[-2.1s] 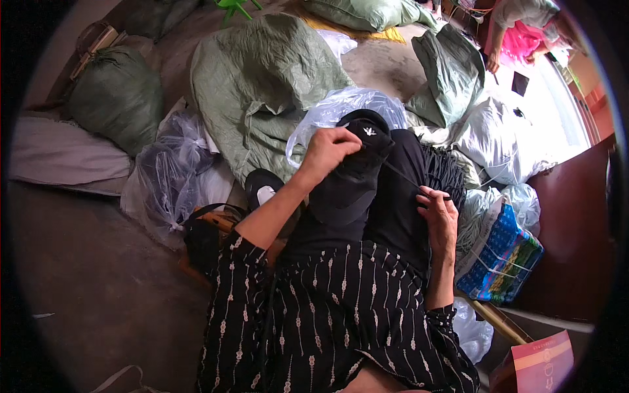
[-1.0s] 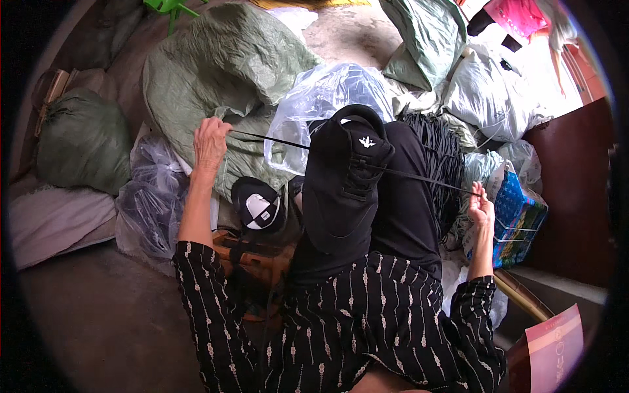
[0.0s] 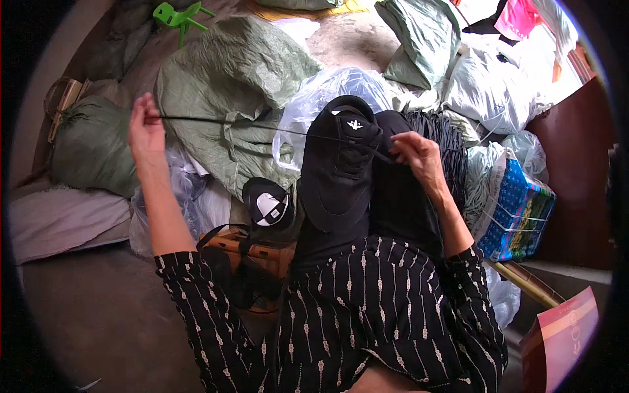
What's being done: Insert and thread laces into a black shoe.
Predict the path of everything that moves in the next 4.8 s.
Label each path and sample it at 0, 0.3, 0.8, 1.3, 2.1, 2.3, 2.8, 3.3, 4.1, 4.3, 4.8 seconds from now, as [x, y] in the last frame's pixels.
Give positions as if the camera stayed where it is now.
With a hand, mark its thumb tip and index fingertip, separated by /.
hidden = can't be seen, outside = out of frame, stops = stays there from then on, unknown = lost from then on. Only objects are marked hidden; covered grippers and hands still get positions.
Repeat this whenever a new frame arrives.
black shoe upper with white logo: [338, 165] [339, 162] [343, 164] [345, 163] [345, 163] [348, 168] [344, 168] [343, 158] [354, 161] [352, 162] [344, 164]
black shoelace: [329, 140] [345, 148] [355, 150] [355, 150] [353, 153] [359, 160] [354, 157] [375, 128] [380, 132] [384, 128] [447, 107]
left hand: [138, 104]/[142, 97] [198, 109]/[197, 100] [342, 149]/[338, 148] [329, 134]/[327, 134] [338, 130]/[339, 129] [338, 148]/[338, 143] [332, 144]/[337, 139] [362, 142]/[365, 137] [360, 156]/[360, 152] [369, 152]/[361, 149] [378, 159]/[370, 145]
right hand: [398, 143]/[394, 136] [385, 149]/[385, 150] [382, 146]/[389, 146] [384, 145]/[385, 148] [387, 144]/[386, 129] [394, 154]/[387, 140] [382, 148]/[383, 140] [390, 106]/[387, 115] [408, 113]/[400, 113] [411, 92]/[403, 95] [544, 46]/[538, 34]

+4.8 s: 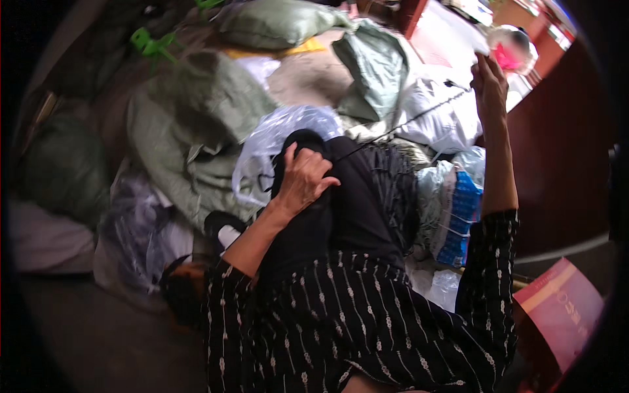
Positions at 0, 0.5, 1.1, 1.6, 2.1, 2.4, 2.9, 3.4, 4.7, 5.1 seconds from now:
black shoelace: [393, 130] [332, 156] [291, 171] [371, 140] [396, 133] [277, 142] [294, 167] [302, 177] [311, 179] [312, 180]
left hand: [333, 180]/[325, 168] [291, 173]/[294, 159] [283, 175]/[285, 161] [291, 170]/[295, 158] [341, 161]/[350, 147] [222, 121]/[230, 118] [140, 141]/[146, 136] [220, 165]/[222, 165] [288, 157]/[284, 156] [291, 151]/[288, 151]
right hand: [479, 62]/[475, 53] [353, 147]/[347, 134] [295, 168]/[294, 165] [463, 103]/[462, 102] [507, 69]/[494, 54] [451, 131]/[444, 128] [389, 142]/[385, 136] [335, 166]/[335, 168] [343, 161]/[342, 163] [341, 161]/[342, 163]

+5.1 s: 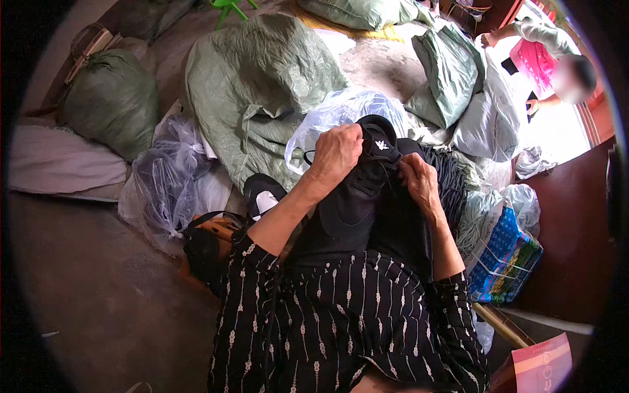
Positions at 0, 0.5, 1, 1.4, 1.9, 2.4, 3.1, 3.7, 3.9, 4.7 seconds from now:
black shoelace: [371, 173] [371, 172] [374, 180] [371, 183] [367, 180] [373, 188] [425, 149] [410, 174] [394, 169] [347, 152]
left hand: [359, 139]/[356, 138] [363, 142]/[361, 142] [362, 152]/[363, 147] [349, 159]/[349, 151] [348, 153]/[356, 146] [370, 173]/[376, 159] [373, 179]/[375, 166] [388, 189]/[382, 183] [372, 200]/[374, 192] [340, 149]/[348, 138]
right hand: [404, 163]/[404, 164] [403, 163]/[403, 165] [410, 172]/[410, 169] [404, 176]/[404, 164] [406, 173]/[401, 164] [395, 173]/[397, 169] [514, 95]/[507, 93] [447, 143]/[439, 140] [433, 147]/[427, 142] [351, 148]/[351, 145]

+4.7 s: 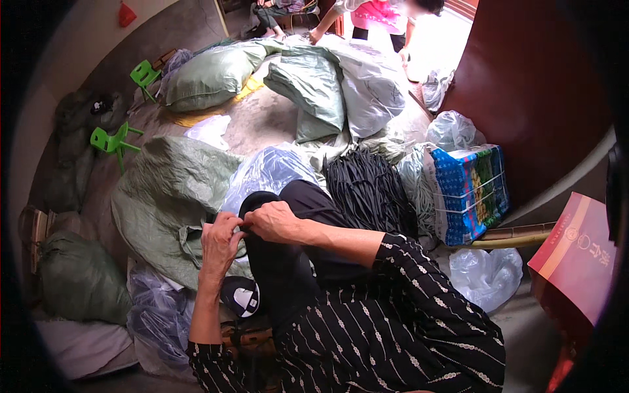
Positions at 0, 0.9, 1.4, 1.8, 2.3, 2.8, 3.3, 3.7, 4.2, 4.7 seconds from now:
black shoelace: [250, 232] [284, 207] [272, 234] [269, 234] [262, 236] [261, 232] [288, 206] [294, 220] [296, 222] [277, 237]
left hand: [243, 235]/[241, 223] [241, 236]/[243, 228] [235, 241]/[241, 236] [236, 243]/[246, 240] [244, 239]/[249, 233] [250, 234]/[256, 238] [250, 233]/[260, 234] [238, 243]/[249, 247] [240, 250]/[247, 246] [239, 248]/[250, 240]
right hand: [252, 226]/[252, 223] [323, 195]/[322, 180] [293, 222]/[287, 213] [288, 218]/[285, 207] [269, 224]/[259, 219] [271, 217]/[268, 211] [319, 183]/[313, 177] [338, 177]/[329, 173] [341, 157]/[341, 148] [354, 97]/[365, 84]

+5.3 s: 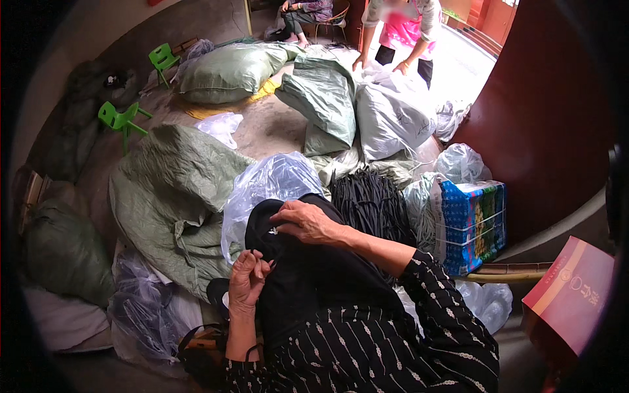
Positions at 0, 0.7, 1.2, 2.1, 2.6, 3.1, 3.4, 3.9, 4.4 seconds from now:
black shoe upper with white logo: [279, 255] [276, 255] [286, 250] [278, 250] [209, 247] [179, 254] [241, 305] [239, 310] [240, 315]
left hand: [249, 255]/[256, 253] [235, 260]/[245, 250] [258, 255]/[266, 246] [250, 253]/[256, 244] [175, 195]/[195, 186] [213, 271]/[203, 265] [259, 315]/[257, 312] [261, 320]/[259, 317] [263, 321]/[261, 321]
right hand: [282, 230]/[276, 220] [280, 237]/[280, 223] [300, 235]/[301, 224] [294, 231]/[293, 225] [247, 228]/[227, 217] [280, 209]/[269, 202] [335, 202]/[331, 202] [291, 218]/[292, 206] [289, 231]/[286, 215]

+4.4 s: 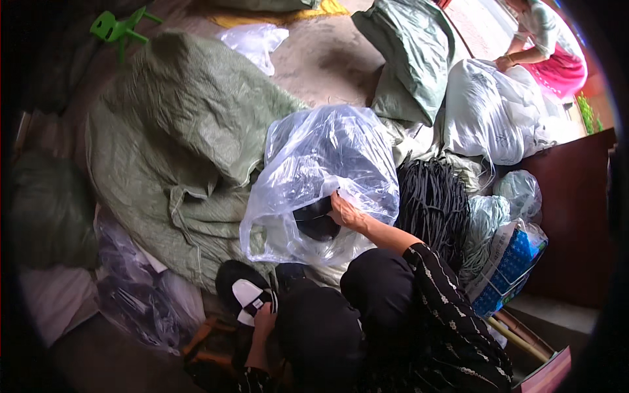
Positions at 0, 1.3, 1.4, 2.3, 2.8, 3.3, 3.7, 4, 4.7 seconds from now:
black shoe upper with white logo: [316, 218] [294, 283] [299, 304] [352, 337] [358, 328] [351, 331] [329, 304] [344, 310] [342, 305]
black shoelace: hidden hidden hidden hidden hidden hidden [400, 284] [425, 294] [408, 374]
left hand: [274, 309]/[271, 307] [276, 297]/[237, 270] [276, 308]/[237, 281] [374, 377]/[371, 377] [364, 385]/[371, 379] [351, 371]/[338, 366] [357, 359]/[293, 307] [365, 355]/[347, 346] outside
right hand: [331, 214]/[331, 192] [346, 245]/[329, 213] [341, 269]/[324, 227] [383, 296]/[374, 254] [380, 278]/[391, 241] [433, 257]/[428, 257] [402, 291]/[403, 289] [432, 289]/[429, 287] [506, 302]/[503, 292]

